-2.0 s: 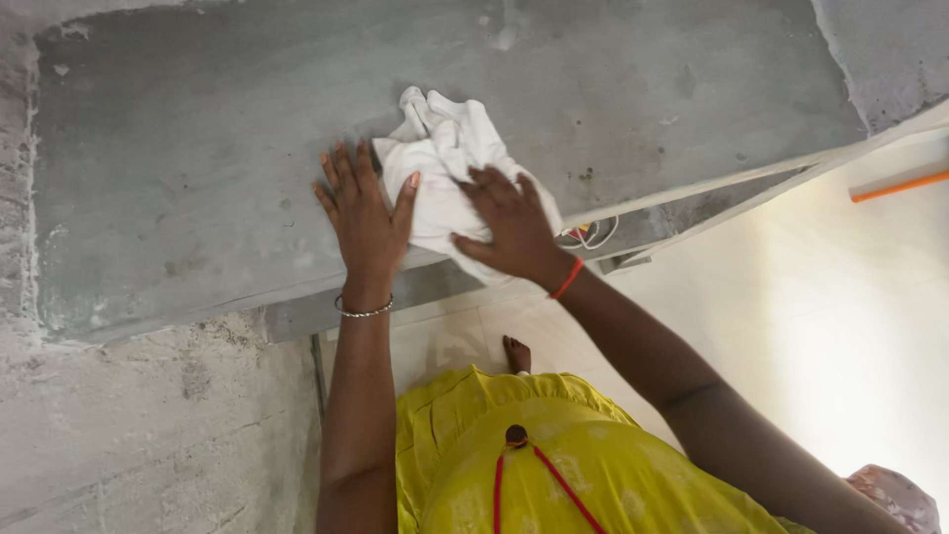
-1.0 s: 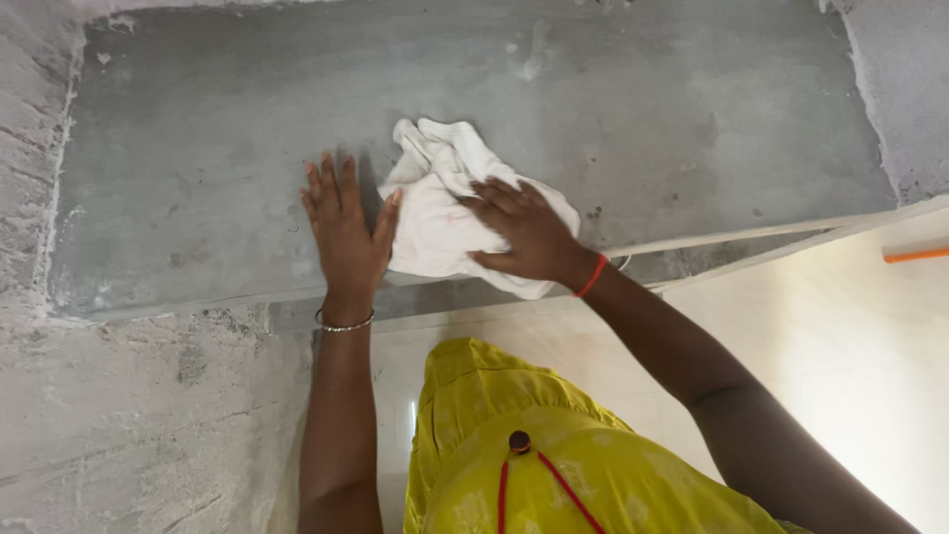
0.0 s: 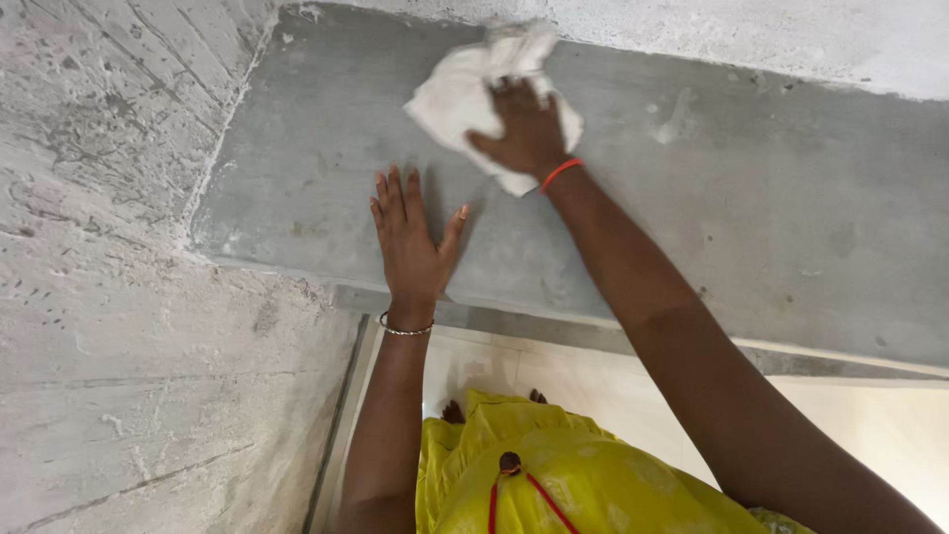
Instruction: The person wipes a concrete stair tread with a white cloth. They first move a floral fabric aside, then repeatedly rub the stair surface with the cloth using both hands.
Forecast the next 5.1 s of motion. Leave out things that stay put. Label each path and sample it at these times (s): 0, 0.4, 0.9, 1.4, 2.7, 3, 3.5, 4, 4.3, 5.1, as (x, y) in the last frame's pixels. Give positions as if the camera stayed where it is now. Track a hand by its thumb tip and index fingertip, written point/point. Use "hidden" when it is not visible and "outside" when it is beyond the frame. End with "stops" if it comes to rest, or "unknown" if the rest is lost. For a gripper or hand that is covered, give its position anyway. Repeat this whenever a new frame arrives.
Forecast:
white cloth: (489, 101) (491, 196) (449, 207) (503, 256) (547, 231) (458, 232) (485, 145) (449, 61) (343, 80) (255, 171)
left hand: (466, 208)/(411, 172) (455, 210)/(402, 169) (459, 213)/(419, 171) (452, 211)/(420, 176) (474, 231)/(437, 182) (439, 245)/(416, 186) (358, 198)/(315, 151) (346, 192)/(307, 164) (344, 192)/(307, 168) (321, 190)/(273, 151)
right hand: (467, 138)/(490, 78) (490, 245)/(488, 188) (442, 253)/(450, 197) (485, 300)/(502, 251) (510, 272)/(552, 221) (428, 277)/(458, 225) (460, 182)/(502, 138) (405, 84)/(455, 42) (344, 115)/(354, 60) (286, 212)/(264, 165)

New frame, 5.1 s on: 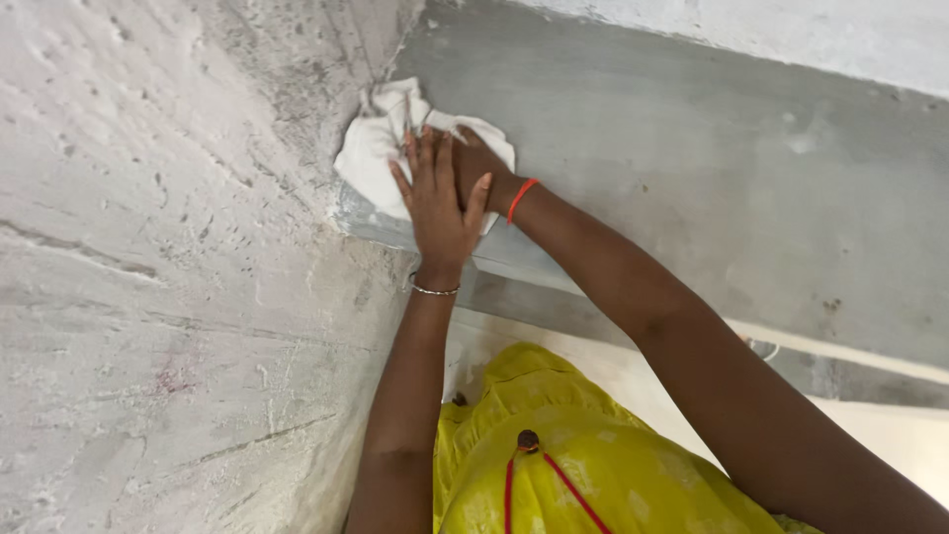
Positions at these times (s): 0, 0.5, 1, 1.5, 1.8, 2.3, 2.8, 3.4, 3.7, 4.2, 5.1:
white cloth: (415, 151) (461, 209) (431, 172) (398, 204) (414, 222) (623, 238) (525, 208) (752, 230) (778, 233) (723, 235) (746, 242)
left hand: (488, 173)/(447, 133) (442, 171)/(429, 156) (386, 220)/(365, 198) (386, 246)/(364, 216) (413, 250)/(394, 215) (449, 251)/(436, 218) (491, 249)/(461, 204) (695, 263)/(675, 201) (700, 259)/(668, 193) (696, 263)/(677, 200) (691, 250)/(662, 188)
right hand: (425, 194)/(409, 147) (459, 267)/(438, 211) (425, 224)/(419, 158) (402, 260)/(378, 213) (437, 287)/(399, 240) (615, 285)/(635, 225) (491, 257)/(525, 204) (718, 258)/(768, 224) (725, 250)/(785, 229) (689, 263)/(732, 224) (700, 278)/(743, 244)

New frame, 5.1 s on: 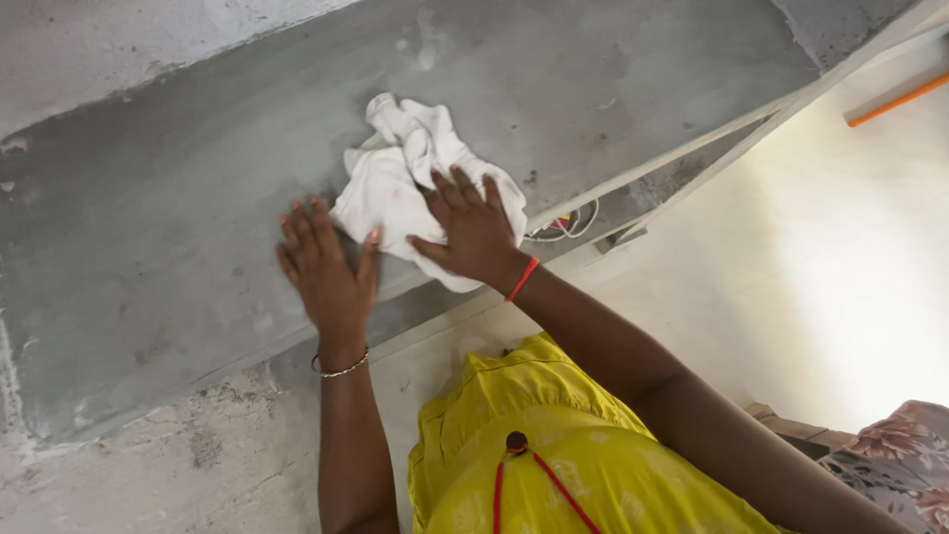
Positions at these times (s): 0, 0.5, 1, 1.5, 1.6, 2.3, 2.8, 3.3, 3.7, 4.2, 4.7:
white cloth: (424, 187) (517, 109) (541, 82) (383, 156) (385, 152) outside outside (492, 133) (575, 97) (697, 45) (597, 115)
left hand: (377, 232)/(314, 199) (362, 224)/(293, 208) (372, 221)/(305, 200) (365, 222)/(296, 209) (366, 217)/(300, 209) (524, 132)/(470, 113) (530, 135)/(482, 115) (515, 136)/(470, 111) (522, 141)/(487, 121) (524, 142)/(487, 124) (523, 138)/(479, 120)
right hand: (413, 242)/(426, 188) (508, 149)/(521, 93) (505, 117)/(546, 72) (401, 206)/(379, 150) (409, 201)/(386, 155) (522, 6)/outside (572, 16)/outside (495, 185)/(490, 139) (568, 136)/(582, 80) (666, 77)/(709, 37) (597, 170)/(600, 120)

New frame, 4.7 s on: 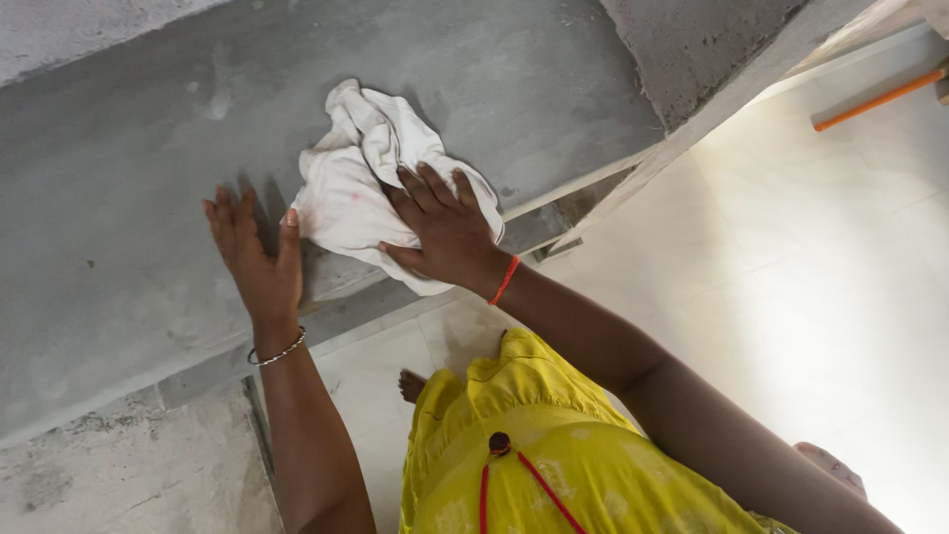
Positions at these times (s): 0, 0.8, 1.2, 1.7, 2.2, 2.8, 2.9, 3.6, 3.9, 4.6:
white cloth: (389, 185) (479, 128) (320, 223) (322, 211) (356, 237) (347, 214) (347, 203) (353, 147) (337, 92) outside
left hand: (294, 213)/(251, 189) (320, 224)/(264, 186) (303, 222)/(256, 190) (301, 212)/(241, 185) (298, 213)/(233, 182) (299, 220)/(262, 192) (313, 222)/(261, 189) (388, 170)/(316, 145) (388, 170)/(328, 148) (390, 166)/(345, 163)
right hand: (387, 247)/(396, 189) (448, 174)/(488, 116) (323, 291)/(312, 227) (303, 225)/(300, 165) (268, 194)/(256, 179) (343, 259)/(285, 197) (345, 238)/(294, 180) (352, 203)/(320, 142) (339, 129)/(303, 70) outside

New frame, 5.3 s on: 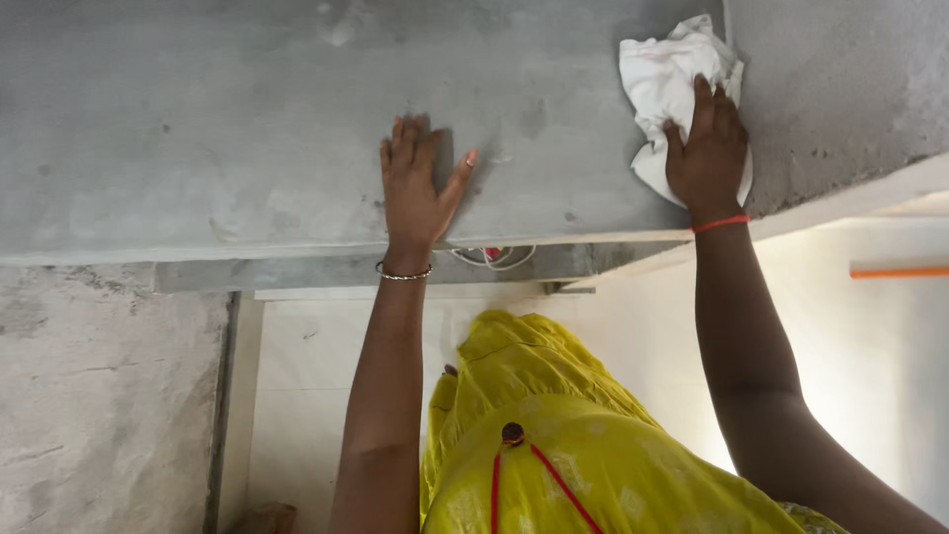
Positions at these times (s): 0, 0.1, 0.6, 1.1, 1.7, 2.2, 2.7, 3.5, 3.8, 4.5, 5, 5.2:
white cloth: (685, 111) (683, 131) (685, 126) (668, 142) (577, 166) (569, 151) (610, 144) (539, 190) (472, 194) (378, 217) (277, 203) (270, 202)
left hand: (475, 159)/(441, 134) (474, 158)/(442, 136) (467, 152)/(436, 135) (459, 148)/(432, 134) (483, 157)/(445, 121) (481, 156)/(443, 127) (475, 154)/(438, 131) (444, 158)/(413, 137) (424, 179)/(384, 143) (297, 235)/(244, 210) (258, 238)/(194, 216) (275, 225)/(193, 219)
right hand: (670, 125)/(703, 79) (669, 154)/(700, 108) (655, 159)/(689, 107) (647, 192)/(681, 133) (581, 219)/(581, 166) (555, 198)/(568, 134) (605, 196)/(620, 139) (573, 241)/(553, 188) (483, 246)/(464, 189) (409, 264)/(382, 210) (319, 261)/(273, 203) (307, 261)/(259, 205)

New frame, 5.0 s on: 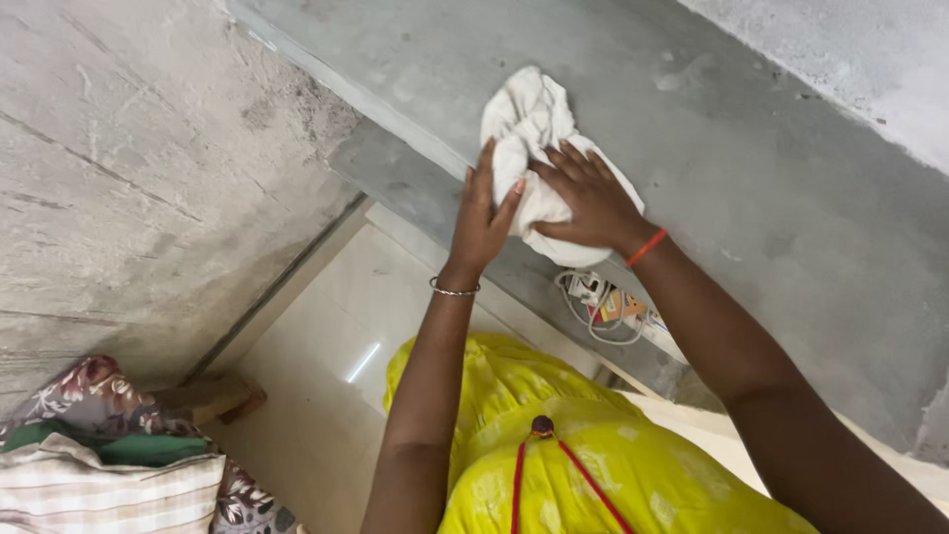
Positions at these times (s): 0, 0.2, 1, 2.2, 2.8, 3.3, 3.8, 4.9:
white cloth: (549, 166) (543, 161) (687, 155) (889, 186) (818, 181) (724, 178) (681, 118) (623, 178)
left hand: (524, 182)/(491, 134) (536, 180)/(487, 135) (672, 200)/(656, 154) (674, 202)/(644, 164) (672, 204)/(643, 166) (669, 203)/(641, 163) (669, 200)/(638, 142) (606, 174)/(568, 114)
right hand: (534, 228)/(535, 164) (528, 222)/(527, 158) (662, 202)/(690, 156) (847, 185)/(913, 183) (800, 180)/(835, 145) (721, 198)/(747, 148) (656, 129)/(696, 88) (591, 221)/(615, 172)

